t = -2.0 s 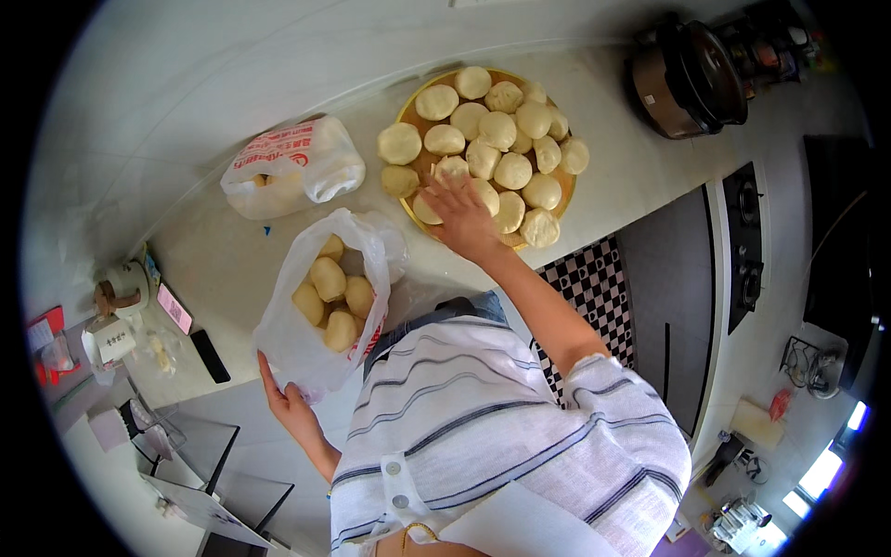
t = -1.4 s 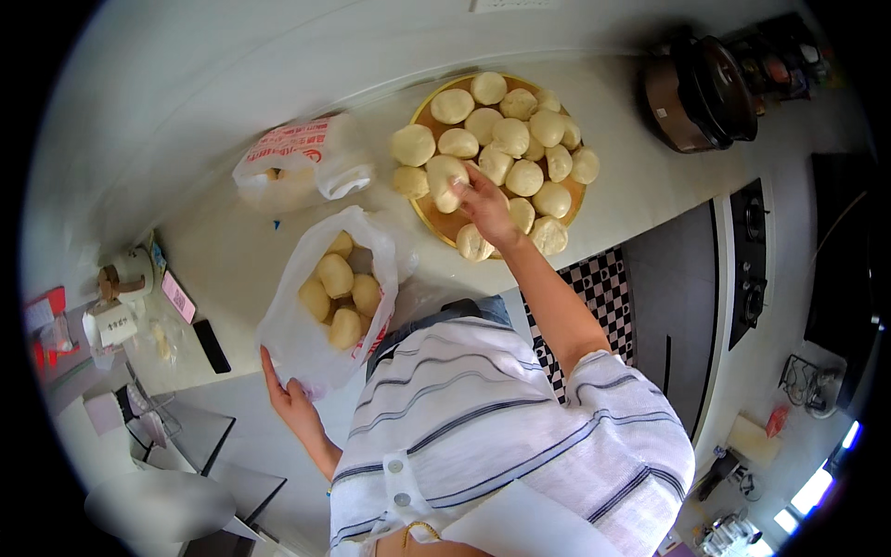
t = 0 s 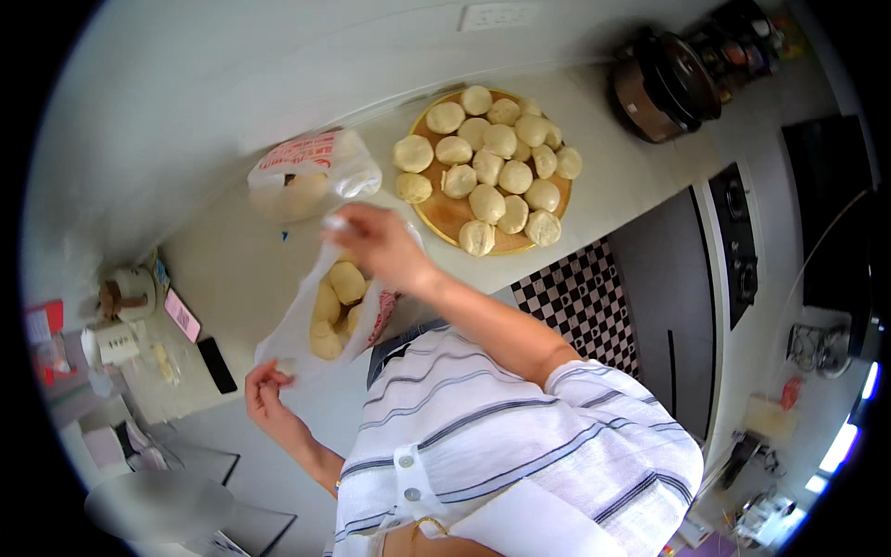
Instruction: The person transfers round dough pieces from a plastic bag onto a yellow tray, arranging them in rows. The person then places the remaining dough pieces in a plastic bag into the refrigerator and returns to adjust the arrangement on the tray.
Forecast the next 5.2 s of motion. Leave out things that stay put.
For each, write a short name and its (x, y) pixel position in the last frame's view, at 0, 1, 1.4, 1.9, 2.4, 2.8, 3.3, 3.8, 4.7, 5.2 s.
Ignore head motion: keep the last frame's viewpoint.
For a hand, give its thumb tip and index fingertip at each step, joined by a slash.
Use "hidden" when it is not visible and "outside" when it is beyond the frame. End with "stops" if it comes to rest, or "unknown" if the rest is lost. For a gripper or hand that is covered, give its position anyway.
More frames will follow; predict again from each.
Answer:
white plastic bag with red print: (334, 304) (295, 295) stops
round dough piece: (500, 141) (498, 138) (507, 139) (429, 216) (452, 213) stops
round dough piece: (530, 130) (530, 130) (530, 130) (530, 130) (527, 128) (535, 130) (531, 88) (504, 94) stops
left hand: (269, 383)/(265, 362) (214, 360)/(197, 332) (229, 361)/(215, 343) (224, 357)/(212, 342) (226, 359)/(213, 344) (225, 363)/(212, 348) (225, 354)/(212, 341) (227, 370)/(214, 358) (222, 361)/(209, 349) (224, 364)/(212, 351)
right hand: (333, 242)/(335, 237) (485, 146)/(504, 129) (495, 151)/(509, 131) (423, 226)/(428, 209) (512, 141)/(527, 118) (524, 142)/(538, 119) (535, 84)/(540, 78) (507, 90)/(509, 89) (527, 111)/(538, 107) (544, 119)/(550, 107)

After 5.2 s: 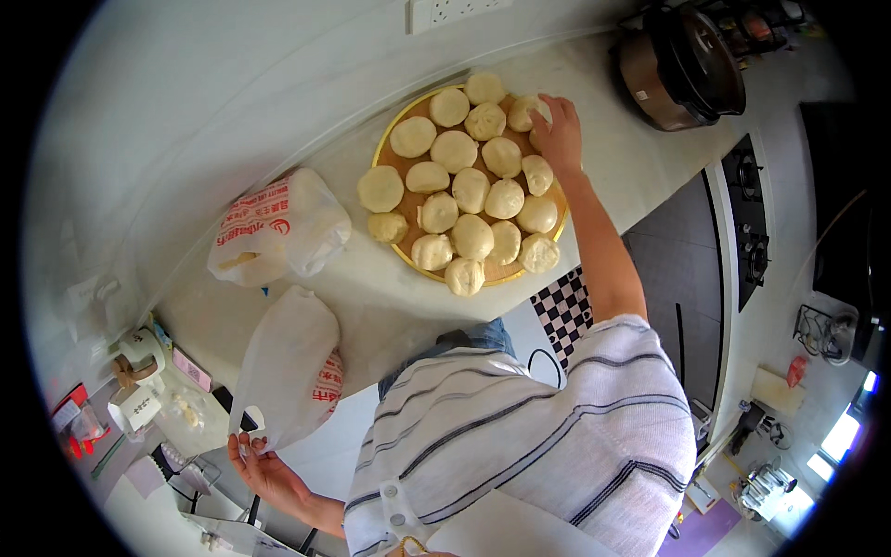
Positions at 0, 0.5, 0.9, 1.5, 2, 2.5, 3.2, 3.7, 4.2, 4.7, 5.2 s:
round dough piece: (537, 174) (539, 170) (546, 172) (552, 172) (552, 172) (552, 172) (552, 172) (552, 172) (556, 180) (541, 163) (541, 162)
round dough piece: (504, 198) (504, 198) (504, 198) (501, 199) (520, 186) (509, 199) stops
round dough piece: (578, 178) (578, 178) (578, 178) (578, 178) (578, 178) (581, 169) (589, 187) (591, 193) (575, 203) (575, 203) (563, 189)
right hand: (533, 116)/(540, 100) (530, 186)/(540, 161) (552, 180)/(564, 165) (487, 213)/(502, 181) (514, 198)/(532, 180) (568, 169)/(591, 157) (579, 184)/(587, 176) (588, 176)/(592, 169) (562, 179)/(570, 165) (561, 161)/(566, 157) (567, 171)/(571, 166)

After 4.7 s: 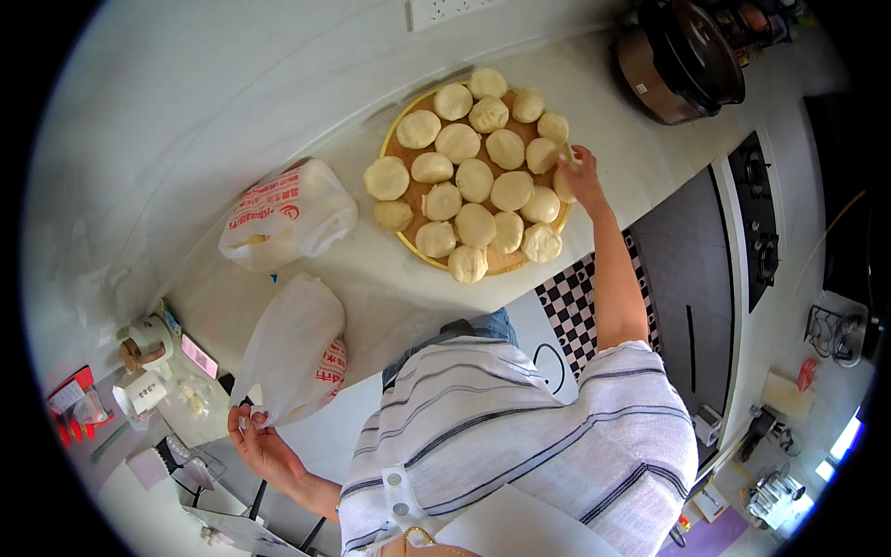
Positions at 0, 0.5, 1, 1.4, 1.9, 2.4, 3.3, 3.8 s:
white plastic bag with red print: (295, 348) (294, 349) (294, 352) (293, 351) (286, 354) (273, 364) (356, 549) (429, 553)
white plastic bag with red print: (287, 214) (287, 214) (287, 214) (287, 214) (287, 214) (296, 209) (320, 438) (464, 514)
left hand: (246, 420)/(232, 405) (247, 421)/(234, 406) (249, 425)/(237, 411) (251, 429)/(240, 417) (259, 431)/(247, 419) (263, 424)/(250, 415) (377, 556)/(373, 550) (438, 547)/(434, 552)
right hand: (564, 155)/(570, 152) (571, 165)/(576, 161) (575, 155)/(589, 142) (374, 197)/(366, 172) (377, 180)/(377, 156) (299, 234)/(302, 215) (283, 511)/(294, 512) (426, 545)/(439, 540)

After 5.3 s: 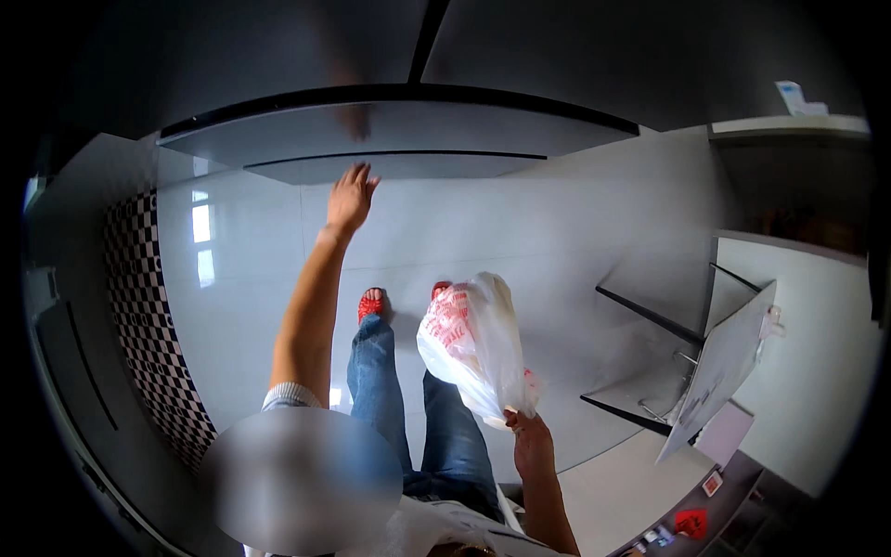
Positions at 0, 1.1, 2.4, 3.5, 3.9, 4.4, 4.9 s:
white plastic bag with red print: (512, 376) (582, 370) (493, 243) (468, 222) (483, 228) (482, 227) (463, 213)
white plastic bag with red print: (466, 341) (505, 363) (432, 219) (403, 195) (423, 192) (429, 197) (410, 205)
dark freezer drawer: (395, 167) (388, 236) (391, 302) stops
left hand: (375, 184)/(365, 171) (379, 253)/(373, 248) (394, 324)/(386, 311) (420, 267)/(411, 231) (445, 224)/(417, 185) (425, 226)/(424, 226) (422, 232)/(418, 212)
right hand: (521, 416)/(513, 415) (631, 428)/(616, 442) (510, 204)/(501, 216) (515, 224)/(512, 230) (540, 249)/(531, 251) (542, 252)/(535, 257) (481, 233)/(487, 226)

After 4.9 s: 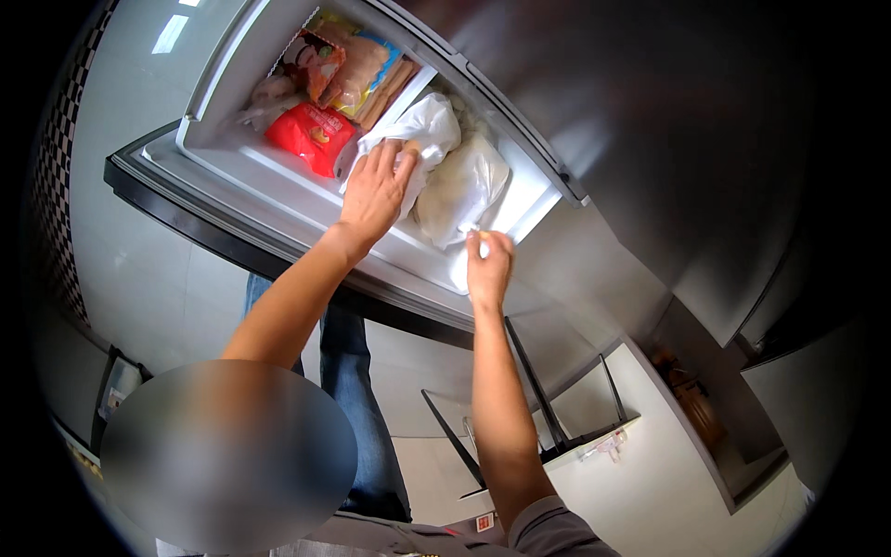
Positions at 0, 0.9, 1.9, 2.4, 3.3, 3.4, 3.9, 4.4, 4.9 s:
white plastic bag with red print: (462, 188) (471, 166) (476, 189) (476, 189) hidden hidden hidden hidden hidden
white plastic bag with red print: (414, 139) (417, 139) (408, 144) (402, 160) hidden hidden hidden hidden hidden
dark freezer drawer: (290, 265) (290, 265) (270, 259) (253, 258) (202, 234) (202, 234) (202, 234) (202, 234) hidden
left hand: (399, 182)/(415, 154) (411, 181)/(425, 172) (415, 208)/(427, 193) (269, 416)/(259, 384) (279, 443)/(250, 393) (280, 440)/(250, 391) (250, 404)/(248, 386) (309, 448)/(313, 442) (272, 447)/(275, 439)
right hand: (466, 236)/(478, 230) (435, 210)/(444, 166) (360, 320)/(345, 304) (371, 301)/(344, 288) (364, 309)/(361, 289) (337, 362)/(335, 344) (361, 402)/(365, 380) (192, 325)/(197, 301) (155, 424)/(150, 411)

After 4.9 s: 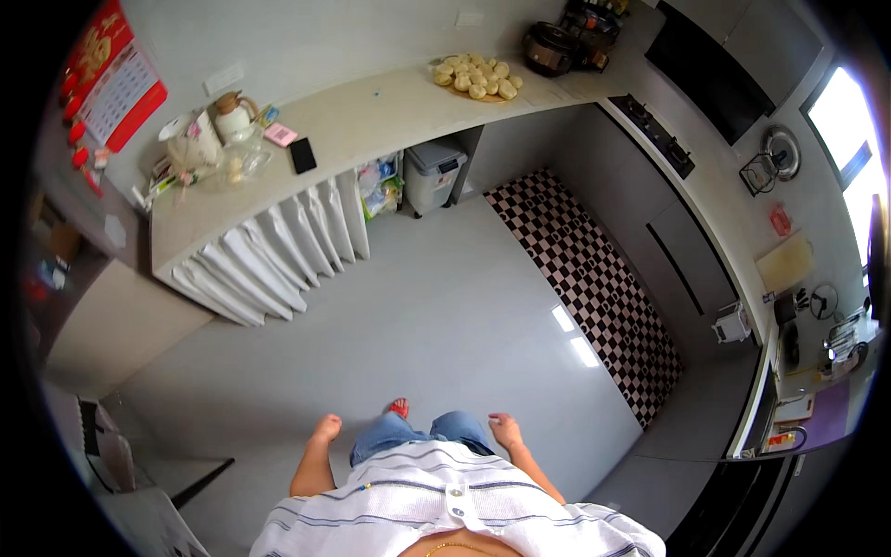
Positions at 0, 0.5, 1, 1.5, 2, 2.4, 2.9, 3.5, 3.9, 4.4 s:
left hand: (341, 422)/(340, 421) (414, 289)/(411, 283) (422, 164)/(415, 155) (469, 78)/(467, 73) (463, 69)/(458, 66) (443, 70)/(438, 64) (441, 74)/(433, 75) (448, 73)/(438, 69) (445, 70)/(439, 62) (462, 80)/(452, 74)
right hand: (488, 421)/(489, 414) (553, 297)/(552, 297) (506, 145)/(502, 141) (527, 86)/(524, 88) (473, 69)/(473, 64) (464, 67)/(460, 59) (461, 72)/(455, 67) (471, 69)/(470, 65) (467, 67)/(465, 63) (480, 72)/(480, 65)

